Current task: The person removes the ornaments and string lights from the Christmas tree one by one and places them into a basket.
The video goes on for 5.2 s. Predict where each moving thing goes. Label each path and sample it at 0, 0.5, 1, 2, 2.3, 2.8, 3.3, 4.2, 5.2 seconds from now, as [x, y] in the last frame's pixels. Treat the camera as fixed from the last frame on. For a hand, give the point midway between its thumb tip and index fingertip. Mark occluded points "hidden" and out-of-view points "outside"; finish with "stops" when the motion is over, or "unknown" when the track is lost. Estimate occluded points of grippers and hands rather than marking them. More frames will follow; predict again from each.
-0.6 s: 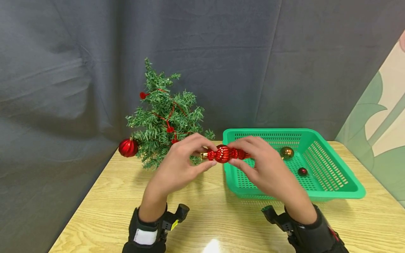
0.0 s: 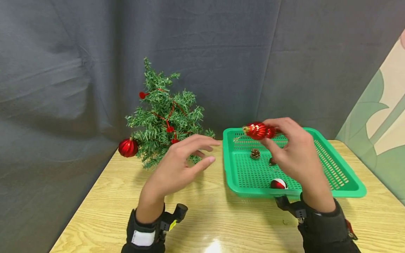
long red finial ornament: [261, 131] [313, 111] [298, 115] [260, 179] stops
green plastic basket: [287, 164] [287, 164] [287, 164] [287, 164] [287, 164] [283, 160] [280, 160] [276, 163] [276, 163]
left hand: [222, 152] [216, 148] [217, 149] [214, 151] [215, 152] [207, 148] [188, 139] [166, 138] [157, 135]
right hand: [268, 133] [321, 105] [308, 109] [279, 146] [272, 147] [260, 146] [264, 142] [279, 121] [172, 174]

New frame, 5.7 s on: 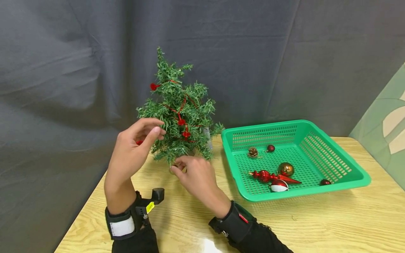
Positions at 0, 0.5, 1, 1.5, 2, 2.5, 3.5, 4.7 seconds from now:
small gold glitter ball: [172, 170] [172, 170] [172, 172] [173, 172] [177, 166] [192, 153] [212, 135] [211, 133]
left hand: [167, 130] [175, 154] [176, 157] [176, 153] [179, 152] [192, 149] [221, 133] [219, 132]
right hand: [177, 166] [178, 165] [178, 167] [177, 165] [183, 159] [199, 147] [235, 135] [224, 141]

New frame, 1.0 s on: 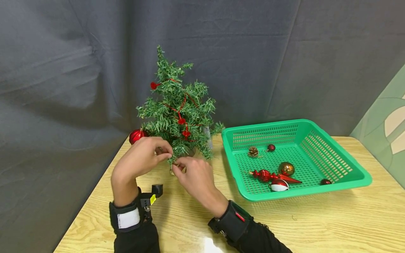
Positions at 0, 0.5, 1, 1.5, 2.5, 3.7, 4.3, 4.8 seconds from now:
small gold glitter ball: [172, 171] [173, 172] [178, 166] [194, 153] [215, 134] [214, 132] [219, 133] [245, 119]
left hand: [176, 156] [176, 153] [179, 151] [192, 148] [221, 132] [220, 131] [221, 133] [220, 127]
right hand: [178, 166] [177, 164] [182, 159] [199, 146] [235, 134] [224, 140] [222, 138] [245, 120]

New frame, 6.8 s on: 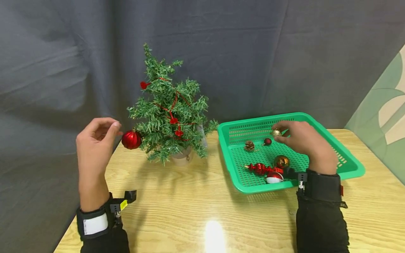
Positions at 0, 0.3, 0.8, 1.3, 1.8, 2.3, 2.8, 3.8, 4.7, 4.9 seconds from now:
small gold glitter ball: [277, 133] [273, 134] [271, 138] [272, 157] stops
large red ribbed ball: [132, 140] [132, 140] [133, 140] [134, 139] [133, 139] [132, 140] [129, 132] [128, 125] [120, 124] [119, 124]
left hand: [126, 124] [135, 126] [140, 125] [139, 125] [138, 124] [138, 123] [131, 115] [130, 105] [116, 103] [115, 103]
right hand: [277, 134] [277, 136] [275, 140] [275, 142] [269, 132] [242, 148] [238, 148] [231, 153] stops

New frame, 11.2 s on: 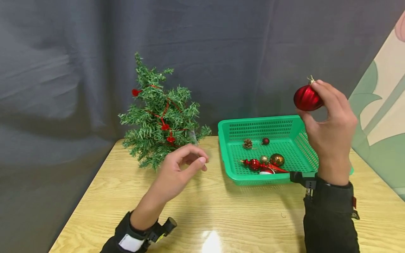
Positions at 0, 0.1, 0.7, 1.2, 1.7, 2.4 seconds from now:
large red ribbed ball: [309, 98] [310, 98] [327, 88] [291, 119] [293, 131] [287, 150]
left hand: [212, 160] [210, 160] [207, 158] [206, 159] [204, 158] [203, 157]
right hand: [310, 95] [313, 94] [329, 86] [292, 121] [295, 130] [299, 114]

